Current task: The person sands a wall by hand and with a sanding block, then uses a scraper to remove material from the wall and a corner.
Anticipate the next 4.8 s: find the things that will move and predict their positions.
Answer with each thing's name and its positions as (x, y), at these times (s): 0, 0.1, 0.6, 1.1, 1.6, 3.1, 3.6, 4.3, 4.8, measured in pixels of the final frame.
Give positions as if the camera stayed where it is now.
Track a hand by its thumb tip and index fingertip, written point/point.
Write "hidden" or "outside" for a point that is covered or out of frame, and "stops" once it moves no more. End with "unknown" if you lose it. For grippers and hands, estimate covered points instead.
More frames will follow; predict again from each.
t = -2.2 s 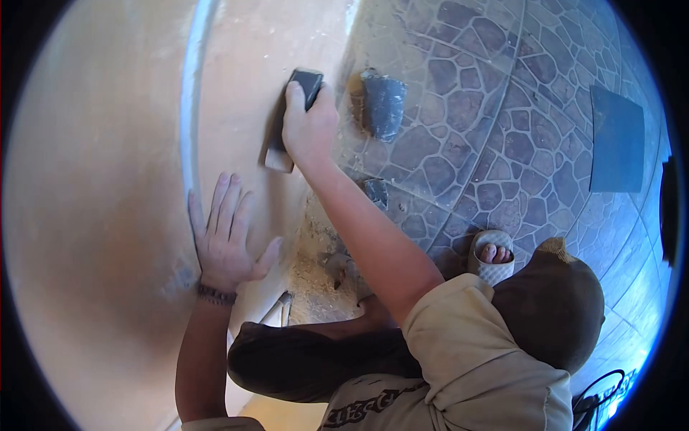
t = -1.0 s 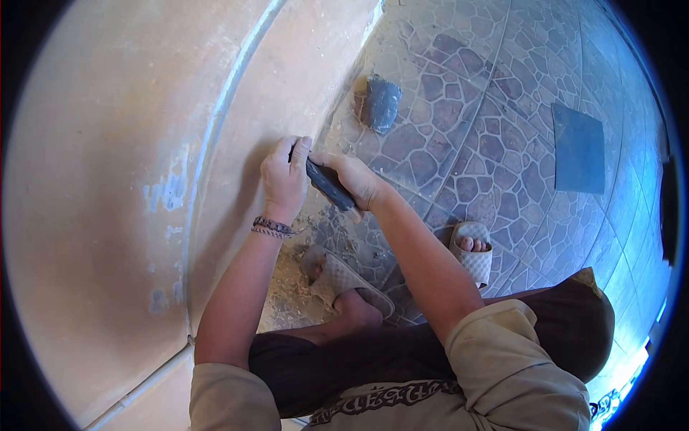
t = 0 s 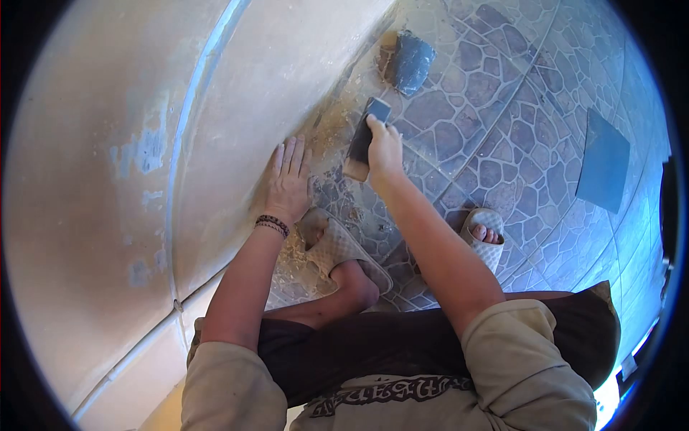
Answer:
wooden sanding block wrapped in black sandpaper: (366, 138) (372, 133) (402, 121) (469, 85) (386, 87) (400, 7) (383, 27) outside outside
large curled piece of used sandpaper: (411, 62) (411, 62) (411, 62) (452, 75) (484, 120) stops
left hand: (309, 176)/(308, 145) (302, 169)/(304, 135) (326, 79)/(338, 47) (445, 124)/(439, 84) (371, 128)/(363, 74) (391, 135)/(364, 86) (377, 144)/(363, 90) (384, 141)/(364, 73) unknown
right hand: (371, 117)/(365, 126) (379, 112)/(374, 121) (403, 106)/(417, 112) (485, 67)/(479, 77) (395, 69)/(401, 70) (399, 3)/(419, 2) (390, 19)/(407, 15) outside outside

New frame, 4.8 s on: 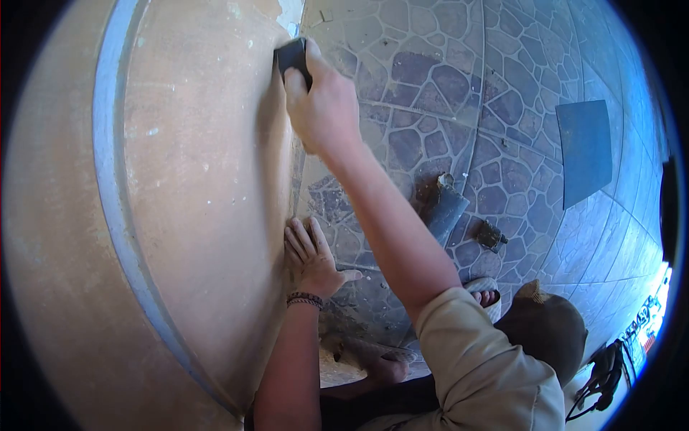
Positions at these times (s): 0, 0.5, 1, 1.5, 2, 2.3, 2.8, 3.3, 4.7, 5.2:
wooden sanding block wrapped in black sandpaper: (295, 84) (299, 42) (294, 53) (291, 62) (285, 61) (274, 65) (292, 36) (271, 79) (257, 53) (224, 24)
right hand: (301, 65)/(319, 40) (297, 32)/(318, 16) (295, 36)/(318, 25) (289, 45)/(297, 44) (286, 31)/(299, 31) (283, 25)/(290, 25) (285, 26)/(305, 17) (273, 42)/(298, 29) (258, 25)/(278, 17) (224, 1)/outside

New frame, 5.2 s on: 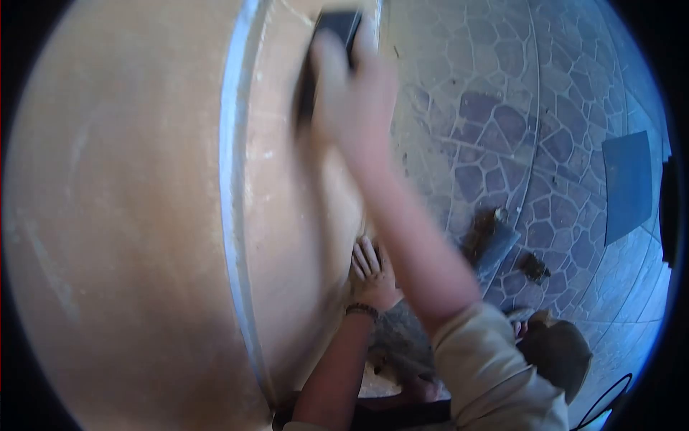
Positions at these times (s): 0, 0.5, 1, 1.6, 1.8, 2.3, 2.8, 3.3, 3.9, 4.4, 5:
wooden sanding block wrapped in black sandpaper: (326, 67) (329, 51) (329, 239) (450, 229) (520, 252) (537, 239) (498, 253) (494, 225) (486, 250) (438, 269) (464, 244)
left hand: (408, 285)/(382, 240) (401, 285)/(381, 248) (396, 275)/(374, 237) (353, 293)/(350, 261) (319, 303)/(313, 272) (317, 363)/(318, 342) (316, 344)/(317, 319) (331, 374)/(327, 356) (348, 381)/(336, 366) (352, 362)/(345, 350) (348, 380)/(345, 376)
right hand: (329, 48)/(338, 40) (329, 8)/outside (335, 222)/(355, 182) (463, 199)/(448, 179) (565, 204)/(536, 220) (572, 198)/(554, 214) (518, 213)/(506, 231) (502, 194)/(494, 205) (479, 216)/(480, 234) (418, 243)/(424, 253) (456, 204)/(457, 226)

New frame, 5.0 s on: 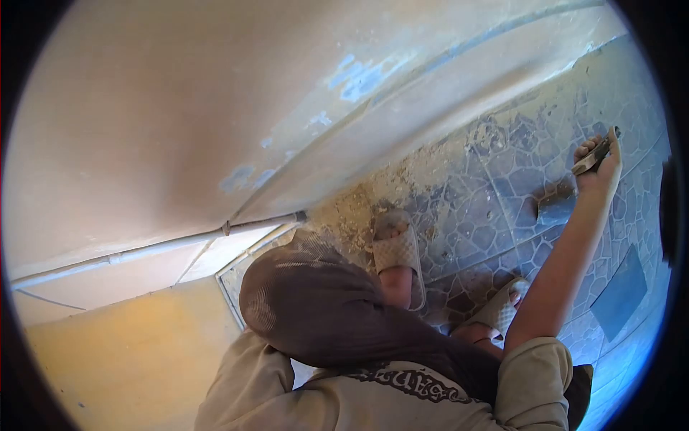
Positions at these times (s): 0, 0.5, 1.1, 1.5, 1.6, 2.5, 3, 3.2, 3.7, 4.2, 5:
wooden sanding block wrapped in black sandpaper: (594, 154) (570, 145) (570, 138) (582, 145) (593, 155) (623, 158) (646, 176) (647, 180) (647, 177) (625, 143) (586, 125)
left hand: (329, 233)/(327, 228) (331, 239)/(335, 228) (270, 240)/(242, 229) (270, 220)/(231, 217) (270, 216)/(232, 215) (406, 136)/(380, 131) (448, 150)/(447, 87) (349, 177)/(366, 136) (552, 55)/(581, 38) unknown
right hand: (610, 127)/(601, 139) (589, 118)/(581, 132) (585, 110)/(580, 124) (600, 118)/(592, 133) (612, 130)/(603, 145) (640, 148)/(632, 153) (662, 172)/(653, 174) unknown

